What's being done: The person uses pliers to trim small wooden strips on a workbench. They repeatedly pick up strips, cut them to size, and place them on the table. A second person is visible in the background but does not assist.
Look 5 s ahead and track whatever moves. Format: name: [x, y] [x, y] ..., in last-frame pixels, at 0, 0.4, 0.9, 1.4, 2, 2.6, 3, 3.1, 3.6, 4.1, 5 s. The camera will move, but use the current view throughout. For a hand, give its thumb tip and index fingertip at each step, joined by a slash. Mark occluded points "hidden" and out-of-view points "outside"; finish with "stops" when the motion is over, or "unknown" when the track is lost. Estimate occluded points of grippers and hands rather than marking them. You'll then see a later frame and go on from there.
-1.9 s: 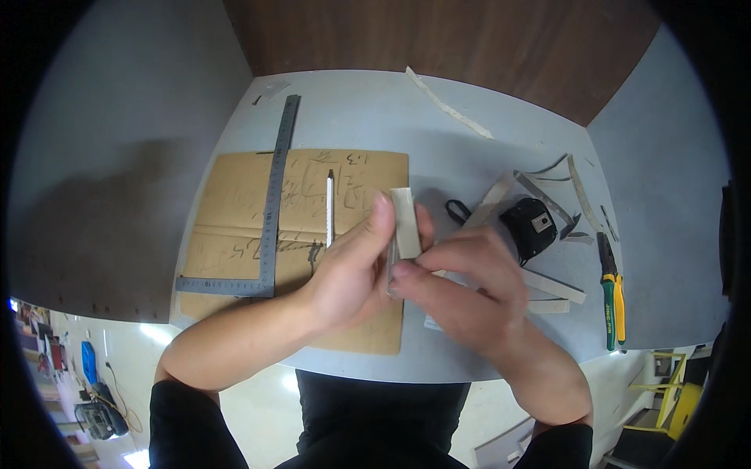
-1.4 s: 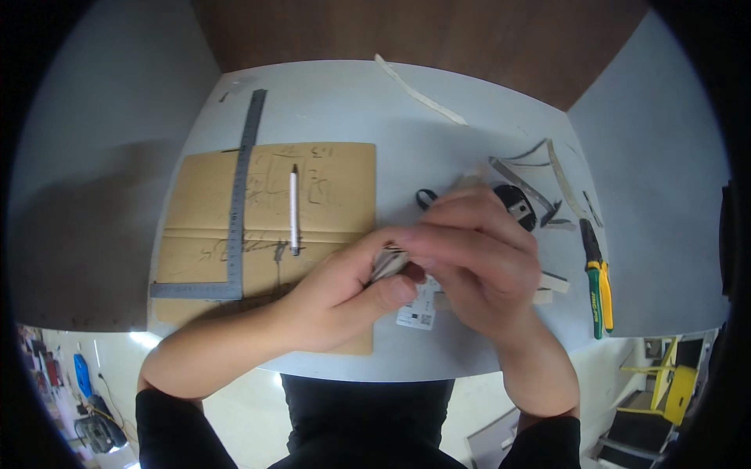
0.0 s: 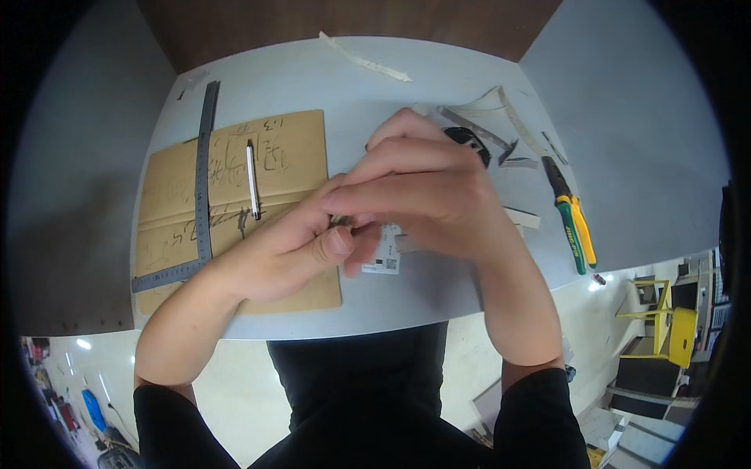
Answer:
bundle of short wooden strips: [341, 222] [305, 179] [264, 182] [276, 183] [272, 161] [289, 191] [289, 200] [292, 195] [266, 199] [240, 204] [296, 163]
long pale wooden strip: [516, 217] [516, 217] [516, 217] [452, 213] [448, 185] [388, 249] [432, 237] [435, 225] [512, 224] [469, 215] [469, 215]
pale bendable wooden strip: [389, 175] [389, 175] [389, 175] [389, 175] [389, 175] [389, 175] [389, 175] [389, 175] [392, 126] [407, 167] [407, 146]
shorter flat wooden strip: [408, 244] [408, 244] [470, 324] [464, 300] [452, 257] stops
left hand: [342, 225]/[384, 207] [283, 146]/[323, 183] [264, 167]/[296, 178] [271, 163]/[302, 188] [257, 154]/[293, 161] [338, 196]/[332, 211] [326, 199]/[329, 219] [330, 191]/[325, 216] [362, 215]/[379, 206] [315, 198]/[301, 179] [348, 189]/[321, 121]
right hand: [368, 219]/[334, 199] [506, 230]/[499, 209] [459, 333]/[459, 315] [463, 250]/[465, 234] [498, 227]/[496, 213] [451, 322]/[434, 300] [529, 302]/[519, 272] [554, 283]/[543, 258] [588, 257]/[587, 245] [447, 210]/[475, 153] [406, 174]/[395, 132]

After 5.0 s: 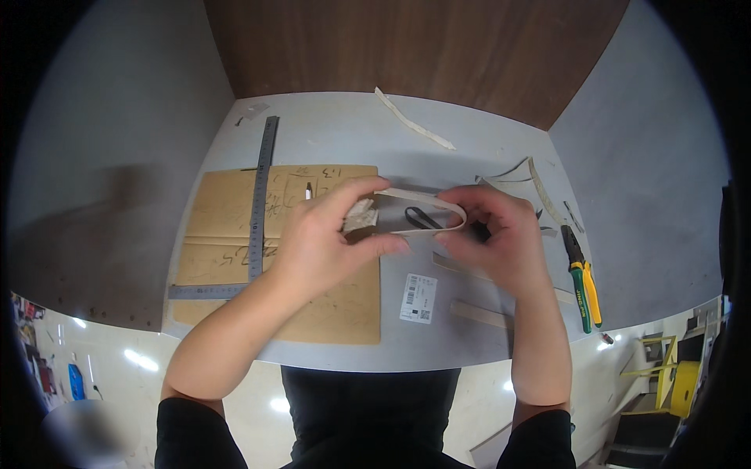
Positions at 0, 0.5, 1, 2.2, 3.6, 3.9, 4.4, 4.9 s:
bundle of short wooden strips: [359, 217] [335, 205] [334, 202] [347, 222] [347, 275] [348, 201] [405, 232] [426, 275]
pale bendable wooden strip: [452, 215] [424, 207] [423, 206] [418, 217] [424, 236] [493, 199] [464, 233] [453, 264]
left hand: [400, 246]/[386, 184] [382, 212]/[376, 202] [377, 206]/[376, 197] [386, 224]/[378, 224] [391, 257]/[382, 240] [362, 207]/[383, 201] [394, 238]/[426, 227] [416, 287]/[437, 259]
right hand: [448, 238]/[445, 202] [441, 226]/[449, 200] [439, 227]/[449, 200] [439, 222]/[443, 210] [467, 216]/[447, 209] [533, 190]/[517, 163] [505, 242]/[497, 202] [501, 251]/[484, 213]

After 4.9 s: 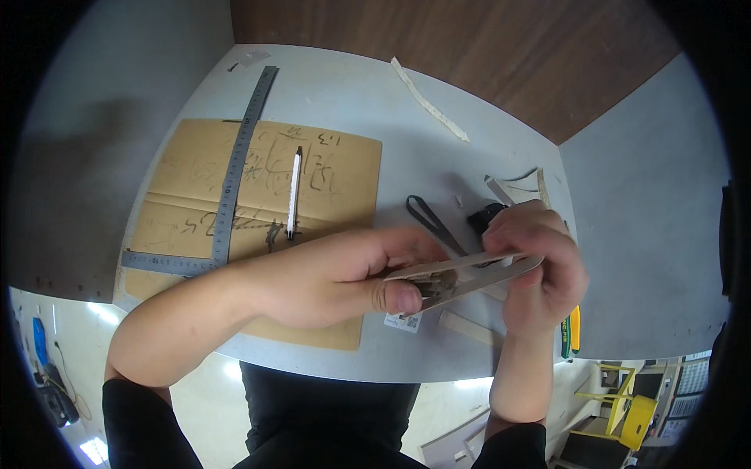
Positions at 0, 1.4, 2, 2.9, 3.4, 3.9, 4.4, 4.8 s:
bundle of short wooden strips: [435, 285] hidden [409, 263] [399, 292] [408, 275] [422, 255] stops
pale bendable wooden strip: [467, 276] hidden [450, 236] hidden hidden hidden hidden hidden
left hand: [428, 301]/[446, 265] [416, 224]/[425, 211] [416, 253]/[428, 240] [399, 319]/[414, 287] [414, 278]/[422, 263] [416, 288]/[418, 263] [409, 286]/[416, 262] [412, 281]/[420, 255]
right hand: [539, 279]/[522, 228] [406, 283]/[412, 254] [458, 249]/[484, 227] [415, 302]/[418, 280] [424, 263]/[430, 234] [429, 268]/[443, 228] [435, 266]/[451, 189] [429, 269]/[440, 220]

